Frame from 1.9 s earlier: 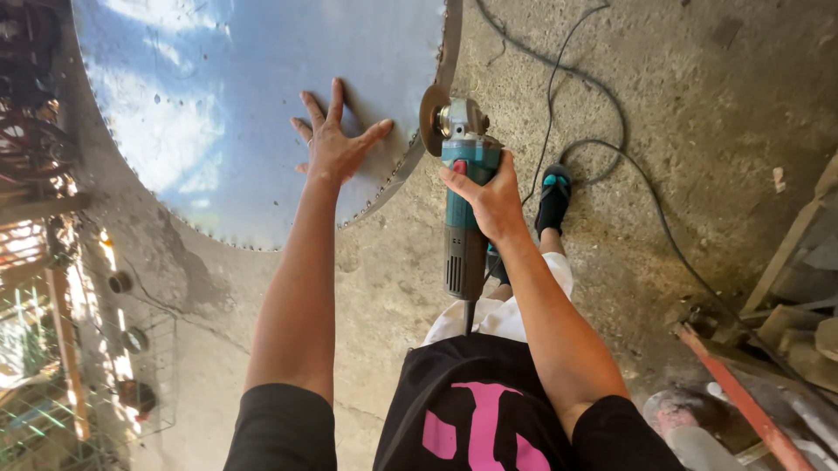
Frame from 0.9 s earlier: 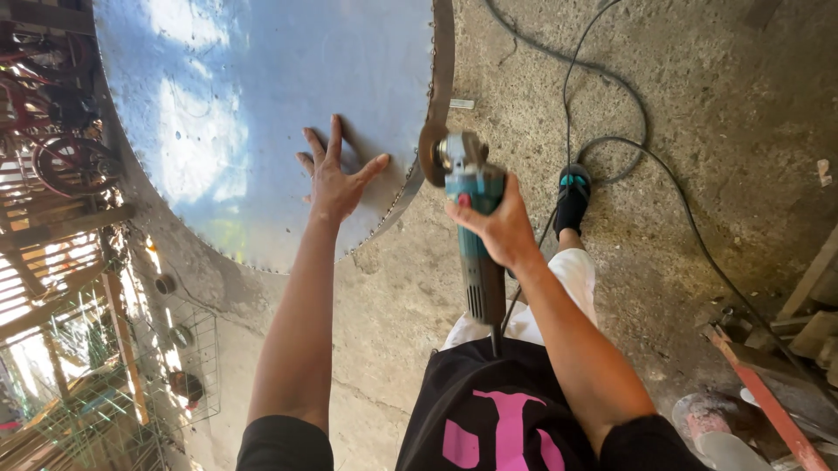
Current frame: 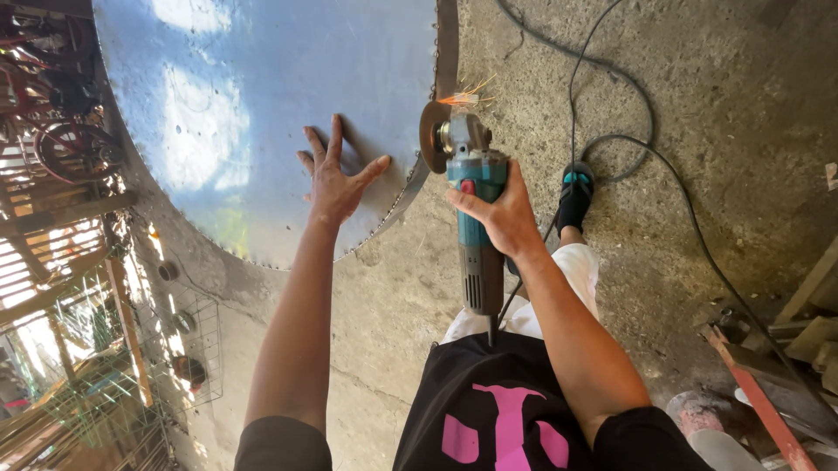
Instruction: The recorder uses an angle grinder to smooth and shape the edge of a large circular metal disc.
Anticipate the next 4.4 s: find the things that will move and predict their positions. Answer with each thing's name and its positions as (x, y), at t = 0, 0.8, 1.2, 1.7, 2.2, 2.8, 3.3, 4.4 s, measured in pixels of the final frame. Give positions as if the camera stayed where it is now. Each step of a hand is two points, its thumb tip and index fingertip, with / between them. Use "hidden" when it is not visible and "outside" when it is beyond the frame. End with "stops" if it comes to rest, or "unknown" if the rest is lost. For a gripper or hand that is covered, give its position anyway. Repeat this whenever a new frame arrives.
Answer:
teal corded angle grinder: (477, 207) (483, 231) (475, 220) (485, 179) (489, 173) (512, 125) (508, 148) (528, 95)
left hand: (391, 165)/(337, 117) (392, 147)/(323, 100) (388, 142)/(314, 93) (386, 144)/(313, 96) (387, 149)/(313, 101) (425, 131)/(350, 80) (388, 58)/(345, 32) (407, 56)/(341, 28)
right hand: (452, 194)/(479, 163) (463, 220)/(487, 194) (453, 209)/(480, 182) (461, 168)/(490, 139) (465, 167)/(492, 136) (487, 101)/(508, 76) (483, 129)/(510, 100) (499, 83)/(515, 56)

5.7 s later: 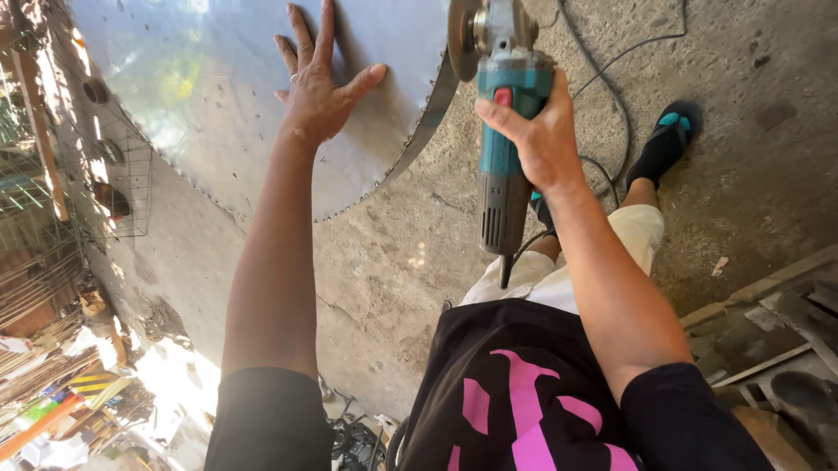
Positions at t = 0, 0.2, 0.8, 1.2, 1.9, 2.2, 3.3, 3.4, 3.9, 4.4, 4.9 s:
teal corded angle grinder: (505, 124) (502, 127) (550, 197) (478, 209) (471, 194) (460, 226) (496, 220) (479, 221) (471, 199) (475, 200) (494, 159)
left hand: (388, 76)/(328, 3) (388, 76)/(327, 3) (448, 62)/(388, 15) (384, 58)/(354, 5) (387, 58)/(355, 2) (389, 60)/(356, 2) (385, 87)/(352, 42) (371, 96)/(333, 50) (386, 109)/(331, 49) stops
right hand: (483, 108)/(514, 77) (475, 117)/(510, 82) (525, 184)/(557, 154) (453, 203)/(485, 170) (446, 190)/(483, 159) (436, 221)/(470, 188) (474, 207)/(508, 179) (454, 210)/(491, 181) (447, 191)/(484, 161) (451, 190)/(486, 157) (467, 151)/(503, 119)

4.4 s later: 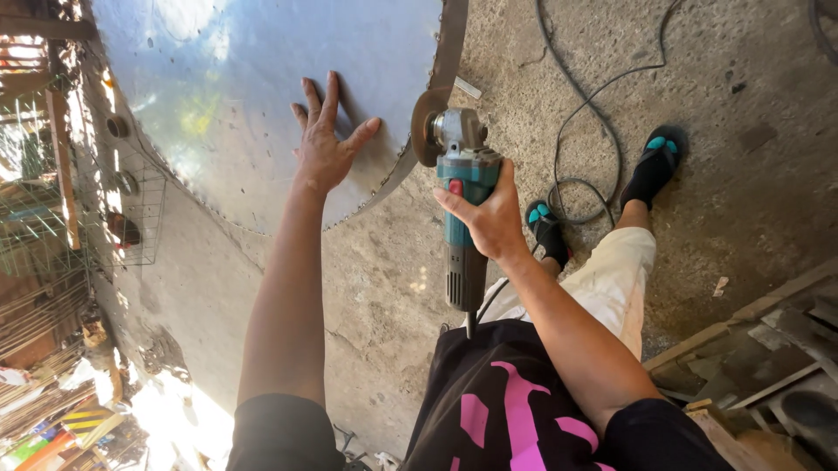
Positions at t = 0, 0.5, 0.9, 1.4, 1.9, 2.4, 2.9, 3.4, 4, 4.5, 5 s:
teal corded angle grinder: (463, 204) (479, 164) (487, 162) (497, 120) (498, 108) (496, 135) (499, 118) (507, 86) (505, 88) (489, 148) (487, 154)
right hand: (440, 193)/(473, 165) (454, 155)/(487, 129) (459, 152)/(494, 121) (469, 109)/(504, 78) (471, 99)/(502, 70) (468, 124)/(499, 92) (471, 109)/(502, 78) (479, 76)/(509, 45) (477, 69)/(509, 35) (461, 140)/(493, 104) (459, 145)/(491, 116)

